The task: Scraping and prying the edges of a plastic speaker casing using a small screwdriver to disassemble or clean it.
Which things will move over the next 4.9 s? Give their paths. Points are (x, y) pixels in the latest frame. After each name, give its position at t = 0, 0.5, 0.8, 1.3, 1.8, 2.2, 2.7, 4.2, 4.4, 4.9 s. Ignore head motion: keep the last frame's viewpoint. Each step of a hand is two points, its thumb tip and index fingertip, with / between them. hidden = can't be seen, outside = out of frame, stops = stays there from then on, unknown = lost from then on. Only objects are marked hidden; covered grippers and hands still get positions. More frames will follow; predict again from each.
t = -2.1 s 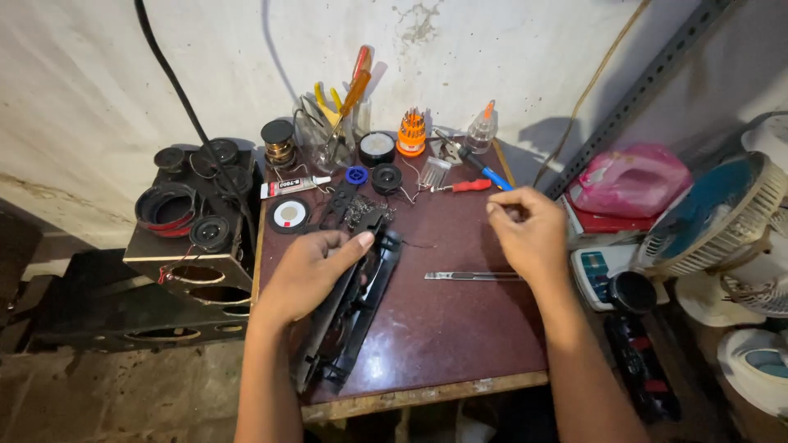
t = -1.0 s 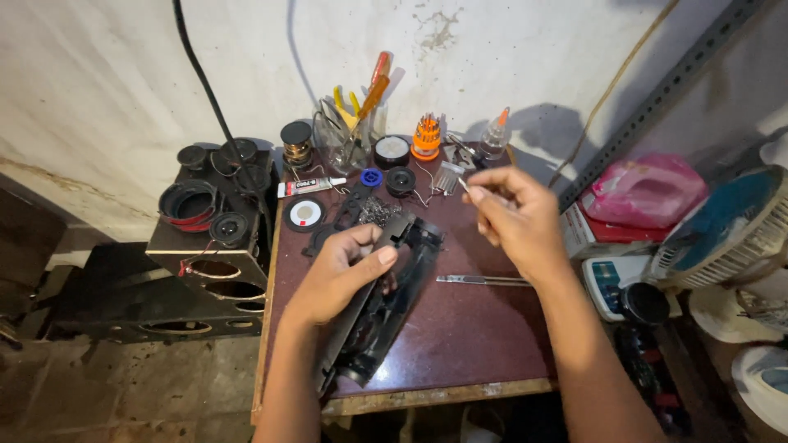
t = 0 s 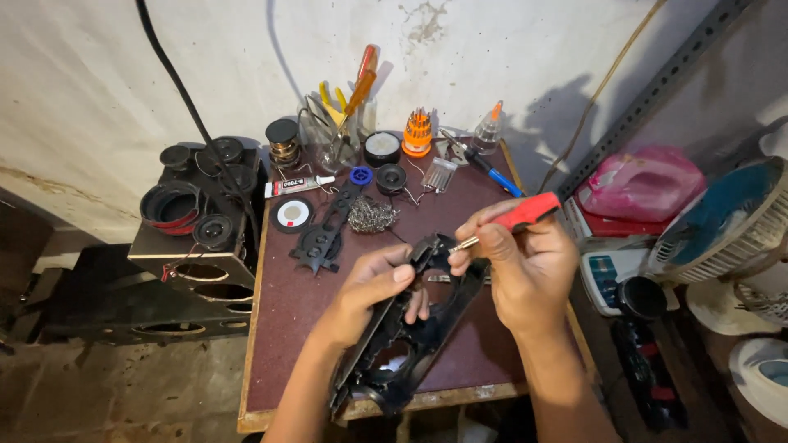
small red-handled screwdriver: (510, 220) (514, 216) (516, 216) (512, 214) (504, 215) (505, 217) (514, 243) (508, 225) stops
left hand: (411, 268)/(423, 287) (432, 287)/(436, 294) (431, 285)/(434, 295) (433, 286)/(431, 298) (432, 285)/(430, 298) (431, 281)/(431, 296) (430, 278)/(431, 294) (425, 276)/(430, 291) (427, 276)/(430, 291) (428, 282)/(425, 298)
right hand: (487, 226)/(484, 221) (496, 222)/(496, 214) (498, 218)/(498, 213) (497, 215)/(497, 212) (493, 221)/(489, 214) (497, 225)/(492, 213) (492, 247)/(510, 232) (506, 232)/(495, 208) (505, 232)/(496, 213) (503, 237)/(494, 223)

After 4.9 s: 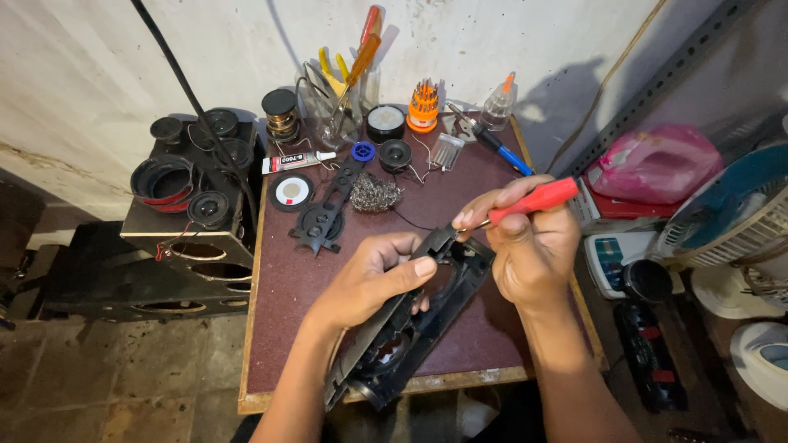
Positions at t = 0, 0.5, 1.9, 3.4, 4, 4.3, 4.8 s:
small red-handled screwdriver: (520, 207) (520, 205) (521, 207) (522, 206) (512, 209) (527, 196) (543, 230)
right hand: (518, 216)/(508, 202) (520, 216)/(507, 200) (525, 221)/(505, 203) (525, 220)/(504, 202) (517, 224)/(495, 204) (544, 198)/(512, 186) (486, 237)/(485, 217)

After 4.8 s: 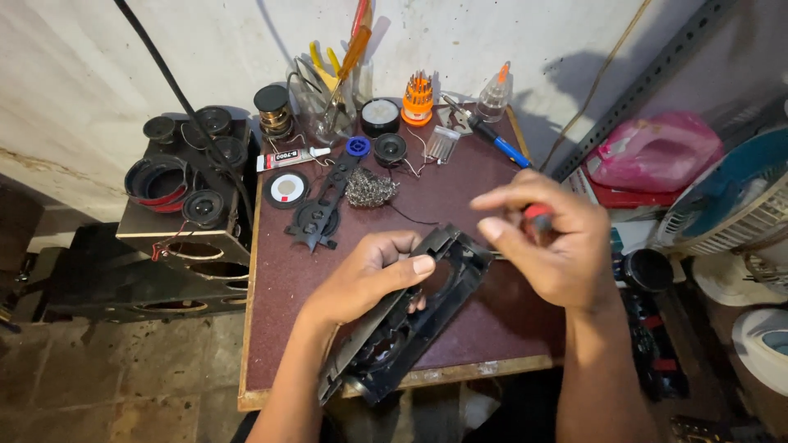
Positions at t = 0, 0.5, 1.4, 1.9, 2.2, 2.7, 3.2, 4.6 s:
small red-handled screwdriver: (537, 221) (508, 247) (527, 223) (511, 223) (510, 225) (495, 230) (517, 206) (513, 223)
left hand: (433, 264)/(428, 279) (442, 270)/(432, 283) (429, 261)/(429, 277) (430, 257)/(425, 272) (439, 266)/(421, 273) (451, 261)/(420, 271) (447, 263)/(421, 273) (417, 232)/(422, 265)
right hand: (480, 230)/(479, 210) (466, 235)/(455, 238) (473, 207)/(470, 209) (460, 228)/(451, 226) (462, 225)/(450, 224) (475, 220)/(470, 233) (475, 211)/(467, 214) (451, 226)/(450, 212)

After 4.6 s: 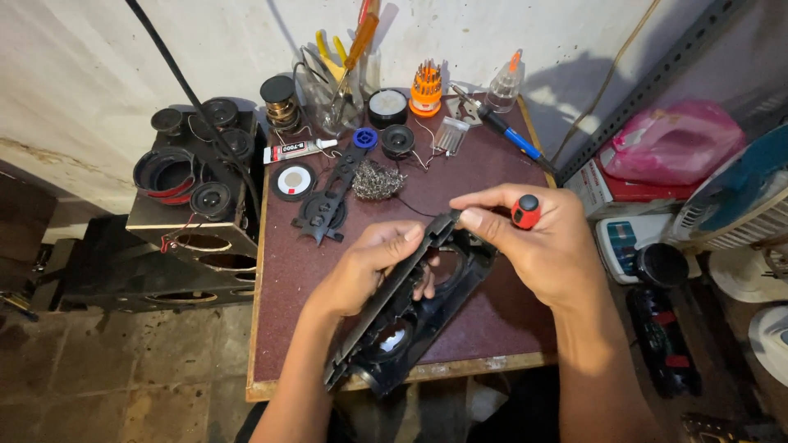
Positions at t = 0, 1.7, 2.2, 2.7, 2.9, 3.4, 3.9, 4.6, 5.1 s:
black plastic speaker casing: (406, 305) (406, 299) (401, 290) (398, 286) (397, 312) (413, 319) stops
small red-handled screwdriver: (524, 215) hidden hidden (375, 321) (478, 240) (501, 266) (495, 273) stops
left hand: (425, 225)/(430, 258) (440, 237)/(411, 263) (439, 236)/(409, 262) (414, 243)/(412, 263) (407, 244)/(410, 266) (425, 247)/(429, 273) (425, 245)/(422, 284) stops

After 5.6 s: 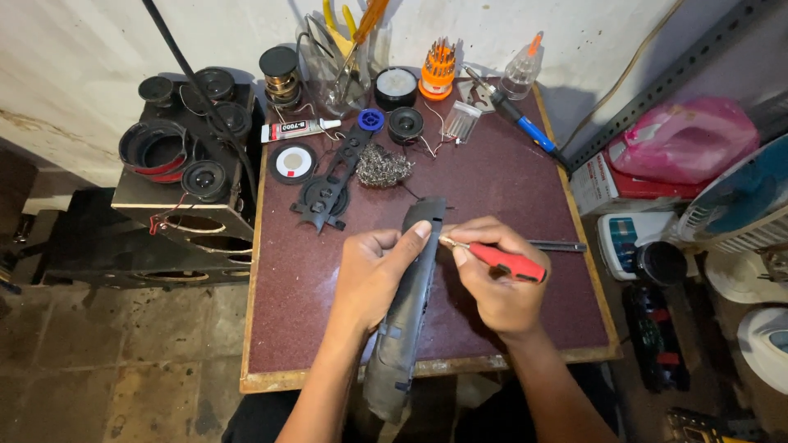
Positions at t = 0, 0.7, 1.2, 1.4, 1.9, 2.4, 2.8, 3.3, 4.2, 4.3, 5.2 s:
small red-handled screwdriver: (495, 256) (493, 251) (496, 249) (495, 250) (492, 255) (493, 259) (495, 255) (494, 243) (524, 249) (544, 247) (501, 250)
right hand: (450, 244)/(450, 238) (453, 238)/(454, 228) (457, 235)/(458, 227) (455, 235)/(456, 225) (453, 239)/(454, 231) (452, 247)/(453, 243) (454, 243)/(454, 237) (453, 239)/(452, 230) (501, 236)/(479, 219) (517, 236)/(486, 222) (465, 238)/(461, 226)

